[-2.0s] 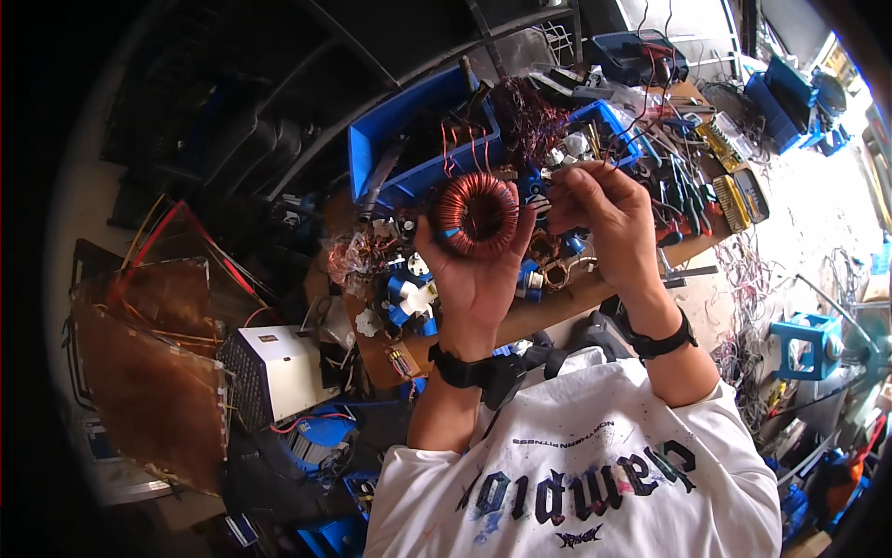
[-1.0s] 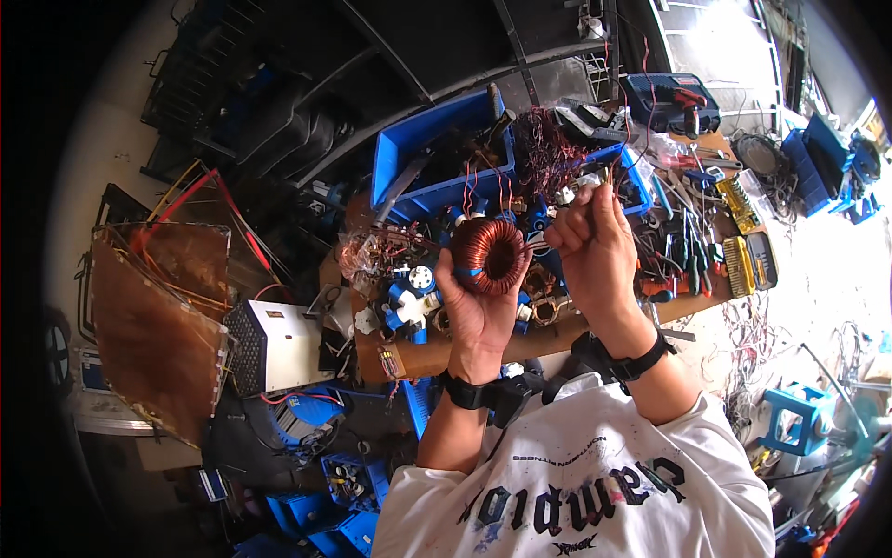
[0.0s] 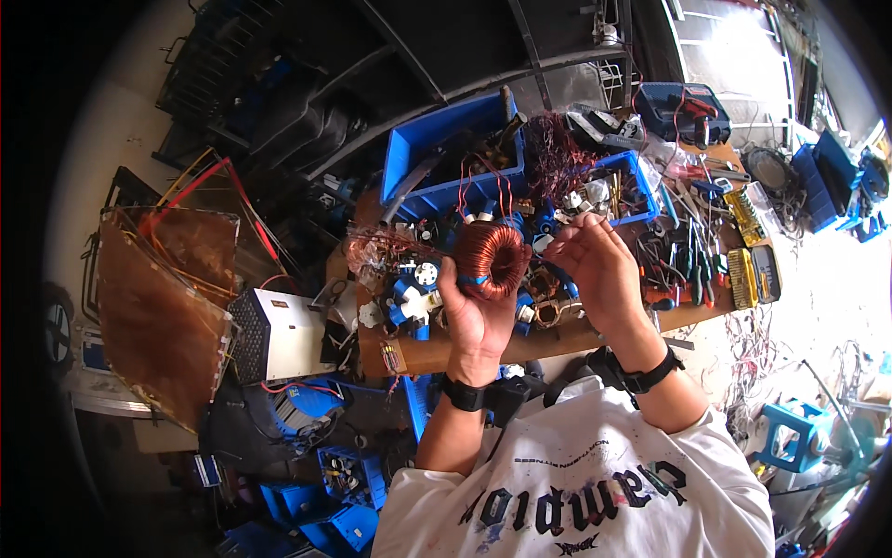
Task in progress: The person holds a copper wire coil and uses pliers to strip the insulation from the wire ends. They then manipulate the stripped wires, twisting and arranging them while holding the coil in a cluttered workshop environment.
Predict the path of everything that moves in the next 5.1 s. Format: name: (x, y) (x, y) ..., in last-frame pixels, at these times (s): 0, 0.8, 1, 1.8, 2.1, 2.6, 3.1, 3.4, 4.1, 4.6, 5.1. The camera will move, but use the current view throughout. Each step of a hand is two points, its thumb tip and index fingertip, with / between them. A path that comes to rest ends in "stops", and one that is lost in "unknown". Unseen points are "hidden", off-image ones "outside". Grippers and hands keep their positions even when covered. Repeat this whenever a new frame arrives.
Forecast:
copper wire toroid coil: (491, 259) (462, 304) (460, 314) (415, 343) (407, 333) (388, 330) (388, 309) (383, 294) (368, 289) (359, 294) (420, 292)
orange-handled cutting pliers: hidden (582, 230) (582, 230) (582, 230) (574, 228) (589, 234) (596, 239) (556, 246) (524, 253) (524, 256) (543, 271)
length of copper wire strands: (608, 195) (546, 270) (538, 275) (508, 312) (486, 277) (470, 271) (453, 263) (452, 246) (439, 237) (428, 245) (483, 244)
left hand: (440, 257)/(477, 228) (421, 305)/(452, 276) (420, 316)/(451, 289) (382, 344)/(408, 322) (374, 332)/(404, 313) (358, 327)/(389, 312) (356, 307)/(389, 289) (349, 295)/(384, 273) (335, 286)/(371, 262) (323, 292)/(363, 265) (392, 284)/(423, 274)
right hand: (592, 218)/(580, 222) (587, 234)/(572, 232) (591, 236)/(574, 236) (575, 283)/(573, 284) (591, 247)/(603, 231) (602, 244)/(606, 227) (599, 234)/(599, 239) (582, 263)/(575, 252) (562, 277)/(550, 261) (559, 280)/(548, 260) (566, 296)/(564, 271)

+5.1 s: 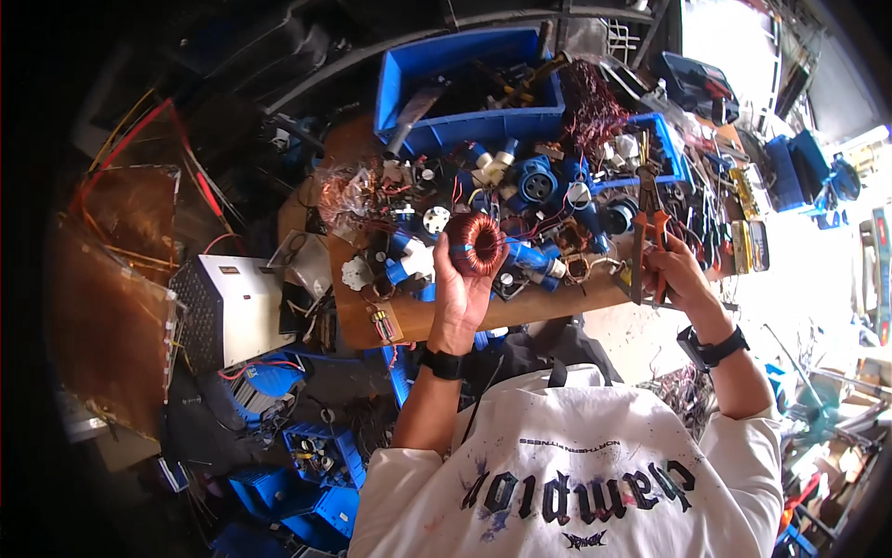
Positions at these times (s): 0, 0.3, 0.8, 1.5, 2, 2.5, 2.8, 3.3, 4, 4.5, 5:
copper wire toroid coil: (475, 244) (504, 242) (478, 211) (498, 223) (554, 231) (569, 225) (564, 231) (564, 240) stops
orange-handled cutting pliers: (649, 229) (639, 252) (675, 228) (621, 252) (606, 271) (596, 268) (597, 268) (596, 268) (596, 265) (595, 263) (604, 259)
left hand: (437, 233)/(475, 221) (472, 228)/(505, 225) (432, 203)/(472, 189) (465, 218)/(496, 209) (535, 227)/(546, 228) (559, 225)/(555, 222) (553, 233)/(547, 229) (551, 247)/(543, 246) (566, 283)/(566, 292) (570, 285)/(570, 305) (565, 281)/(563, 308)
right hand: (649, 255)/(640, 228) (635, 274)/(630, 247) (662, 242)/(664, 227) (615, 273)/(610, 254) (600, 300)/(594, 287) (585, 298)/(581, 290) (585, 298)/(580, 289) (585, 296)/(580, 288) (581, 292)/(577, 282) (578, 292)/(575, 279) (606, 285)/(588, 272)

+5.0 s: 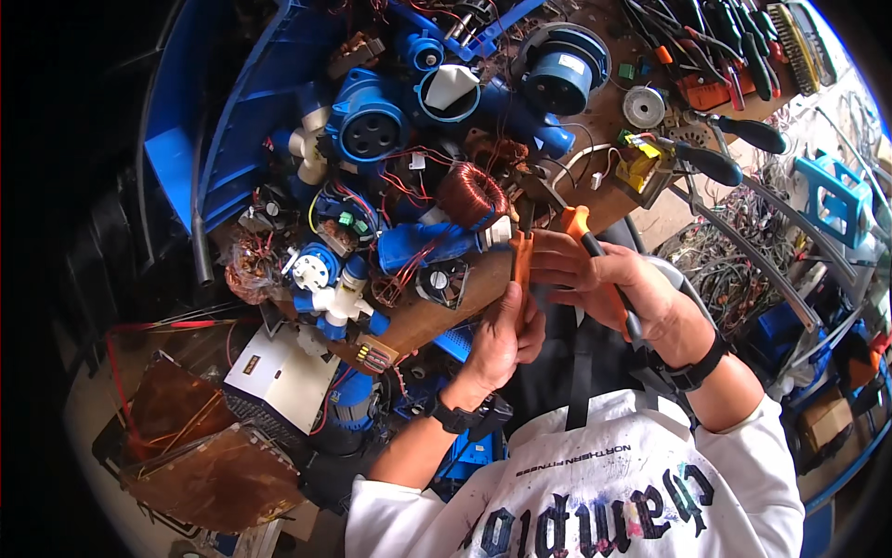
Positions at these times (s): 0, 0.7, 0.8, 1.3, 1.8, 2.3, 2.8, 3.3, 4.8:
length of copper wire strands: hidden hidden hidden (499, 120) (508, 112) (510, 110) (509, 104) (511, 105) (501, 106)
left hand: (506, 279)/(527, 316) (490, 274)/(462, 255) (484, 245)/(450, 197) (487, 224)/(455, 163) (491, 237)/(454, 167) (498, 235)/(459, 167) (501, 227)/(464, 163) (507, 230)/(470, 165) (496, 229)/(462, 166)
right hand: (580, 273)/(540, 239) (559, 272)/(533, 241) (551, 273)/(533, 254) (533, 257)/(532, 260) (539, 264)/(529, 250) (553, 279)/(532, 230) (556, 262)/(544, 218) (547, 251)/(548, 218) (553, 253)/(551, 237)

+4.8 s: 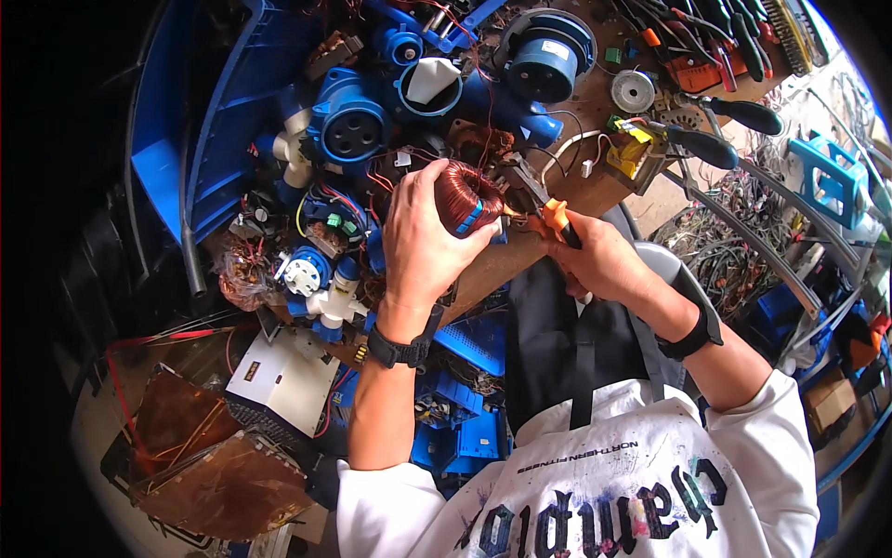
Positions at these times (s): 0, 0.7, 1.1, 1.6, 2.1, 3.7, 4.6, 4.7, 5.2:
orange-handled cutting pliers: (551, 222) (545, 222) (535, 215) (537, 209) (546, 207) (528, 212) stops
left hand: (486, 224)/(448, 162) (471, 215)/(436, 185) (503, 240)/(532, 272) (496, 243)/(537, 265) (485, 263)/(460, 249) (491, 218)/(435, 157) unknown
right hand: (546, 246)/(544, 230) (533, 238)/(542, 253) (526, 227)/(526, 247) (526, 256)/(521, 244) (562, 262)/(533, 186) (543, 246)/(528, 191) (524, 239)/(520, 217) (526, 243)/(522, 217) (526, 245)/(537, 214)

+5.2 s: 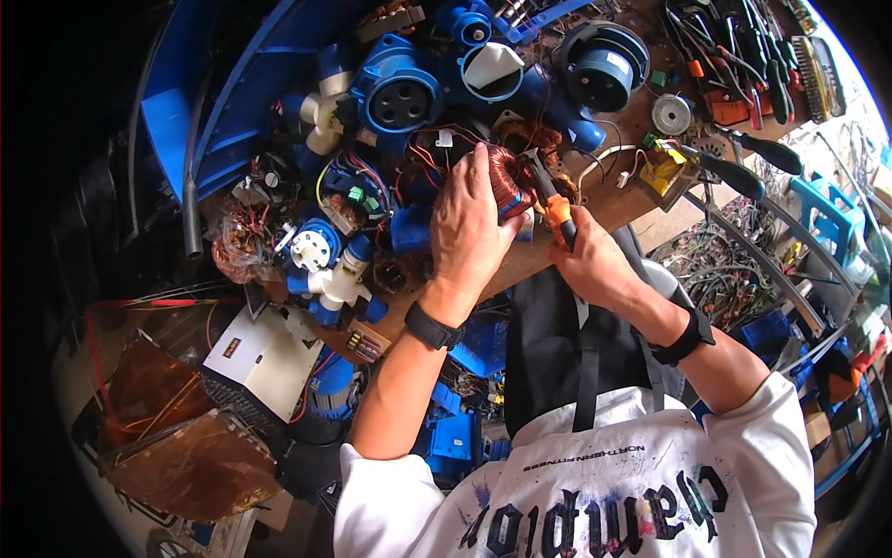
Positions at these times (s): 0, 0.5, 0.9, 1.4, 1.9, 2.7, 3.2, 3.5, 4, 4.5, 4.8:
copper wire toroid coil: (500, 183) (500, 184) (490, 188) (492, 185) hidden hidden (482, 201) stops
orange-handled cutting pliers: (557, 213) (561, 213) (603, 208) (633, 167) (647, 107) (642, 99) (644, 136) stops
length of copper wire strands: (542, 95) (543, 96) (534, 72) (524, 47) (514, 24) outside (335, 142) (262, 455) outside hidden hidden
left hand: (521, 214)/(482, 143) (521, 214)/(482, 144) (508, 217)/(473, 149) (508, 199)/(467, 143) (536, 38)/(504, 43) (508, 3)/(507, 22) (337, 194)/(364, 189) (286, 462)/(277, 460) outside unknown
right hand: (555, 245)/(566, 216) (552, 235)/(564, 207) (585, 243)/(583, 211) (606, 174)/(614, 162) (617, 122)/(649, 117) (603, 111)/(657, 101) (505, 92)/outside (307, 469)/(256, 456) unknown

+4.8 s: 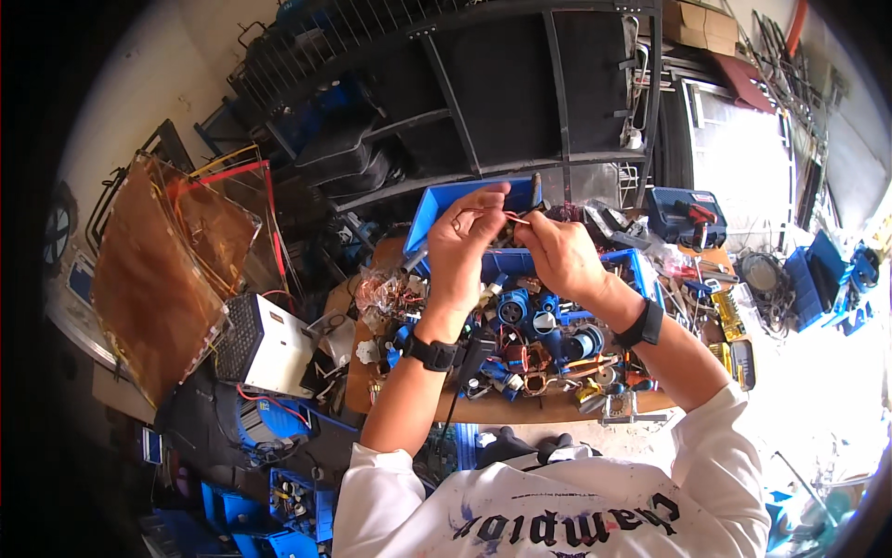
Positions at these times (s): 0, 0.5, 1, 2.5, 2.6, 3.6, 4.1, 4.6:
length of copper wire strands: (513, 218) (519, 219) (533, 192) (591, 176) (588, 175) (468, 192) (420, 259) (368, 220)
left hand: (497, 212)/(500, 204) (494, 202)/(512, 222) (529, 220)/(520, 205) (553, 277)/(549, 261) (550, 275)/(545, 258) (476, 282)/(465, 279) (425, 276)/(430, 271) (362, 218)/(381, 247)
right hand: (519, 235)/(526, 231) (510, 248)/(512, 234) (534, 214)/(527, 207) (556, 165)/(547, 201) (555, 162)/(546, 199) (445, 196)/(460, 221) (460, 179)/(460, 208) (417, 239)/(430, 252)

